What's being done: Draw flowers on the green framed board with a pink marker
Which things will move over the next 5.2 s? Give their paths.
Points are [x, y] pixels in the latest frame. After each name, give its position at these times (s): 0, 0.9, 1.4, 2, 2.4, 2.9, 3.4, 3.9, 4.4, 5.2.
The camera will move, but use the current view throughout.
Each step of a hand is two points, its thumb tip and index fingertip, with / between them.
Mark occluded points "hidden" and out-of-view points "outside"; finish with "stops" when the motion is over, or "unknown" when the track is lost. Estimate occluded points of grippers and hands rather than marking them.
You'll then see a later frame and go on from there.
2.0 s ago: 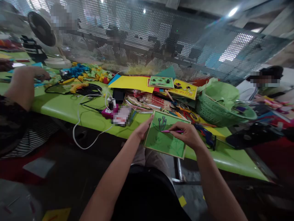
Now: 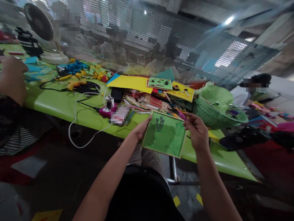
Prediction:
green framed board with flower drawings: [164, 134] [165, 129] [169, 118] [166, 120] stops
pink marker: [182, 117] [177, 118] [180, 104] [177, 116] [174, 121] [173, 122] [173, 122] [173, 121] stops
left hand: [152, 117]/[160, 122] [154, 111]/[157, 113] [156, 107]/[161, 111] [154, 107]/[159, 111] stops
right hand: [186, 121]/[186, 114] [177, 118]/[176, 117] [182, 105]/[181, 103] [176, 118]/[175, 114] [173, 122]/[171, 119] [173, 123]/[170, 120] [172, 123]/[170, 120] [172, 122]/[170, 119] stops

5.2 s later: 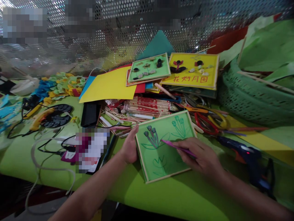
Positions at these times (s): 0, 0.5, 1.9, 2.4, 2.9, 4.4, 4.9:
pink marker: [179, 148] [181, 145] [186, 142] [181, 145] [182, 144] [186, 143] [186, 143]
right hand: [179, 148]/[173, 145] [181, 145]/[175, 143] [186, 143]/[180, 140] [182, 147]/[175, 142] [182, 146]/[176, 141] [185, 144]/[179, 141] [186, 144]/[179, 141]

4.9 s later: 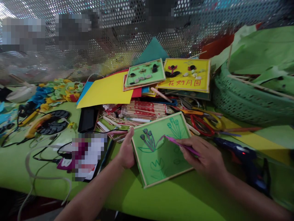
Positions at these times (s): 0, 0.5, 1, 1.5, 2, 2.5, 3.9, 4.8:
pink marker: [183, 145] [179, 148] [178, 149] [176, 153] [174, 156] [175, 154] [177, 151] [183, 145]
right hand: [182, 147]/[176, 143] [181, 148]/[175, 146] [178, 150]/[171, 147] [177, 153]/[169, 149] [176, 157]/[168, 152] [175, 156]/[167, 152] [178, 152]/[171, 149] [183, 146]/[177, 143]

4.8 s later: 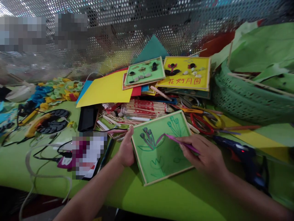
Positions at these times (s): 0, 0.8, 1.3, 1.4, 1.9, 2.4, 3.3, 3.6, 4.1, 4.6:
pink marker: [182, 143] [183, 143] [182, 143] [182, 145] [179, 149] [177, 151] [174, 155] stops
right hand: [183, 144]/[177, 141] [183, 144]/[177, 141] [183, 145]/[177, 141] [182, 147]/[176, 143] [179, 150]/[173, 146] [178, 152]/[172, 149] [175, 155]/[166, 152] stops

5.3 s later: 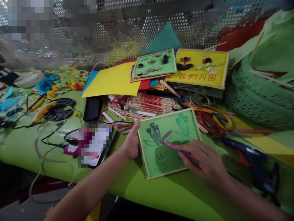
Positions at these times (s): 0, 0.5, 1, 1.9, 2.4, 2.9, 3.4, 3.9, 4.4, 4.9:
pink marker: [181, 151] [181, 150] [185, 147] [190, 141] [186, 145] [190, 142] [190, 142] [190, 143] [187, 145] [186, 147]
right hand: [182, 152]/[174, 148] [182, 151]/[175, 147] [185, 148]/[179, 145] [190, 143]/[184, 139] [188, 145]/[181, 142] [190, 143]/[183, 138] [189, 143]/[183, 138] [189, 143]/[182, 139] [187, 146]/[181, 142] [186, 147]/[179, 143]

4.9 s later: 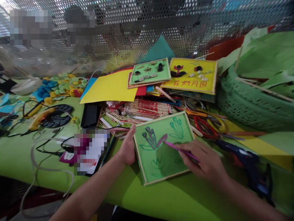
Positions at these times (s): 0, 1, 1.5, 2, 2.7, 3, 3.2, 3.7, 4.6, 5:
pink marker: [182, 151] [179, 154] [182, 151] [182, 151] [182, 151] [182, 151] [181, 151] [178, 154] [177, 155] [179, 154]
right hand: [183, 151]/[176, 147] [181, 153]/[172, 149] [181, 151]/[175, 147] [182, 152]/[175, 148] [182, 151]/[175, 147] [182, 151]/[175, 147] [182, 152]/[175, 148] [180, 154]/[172, 150] [179, 155]/[170, 150] [180, 154]/[173, 150]

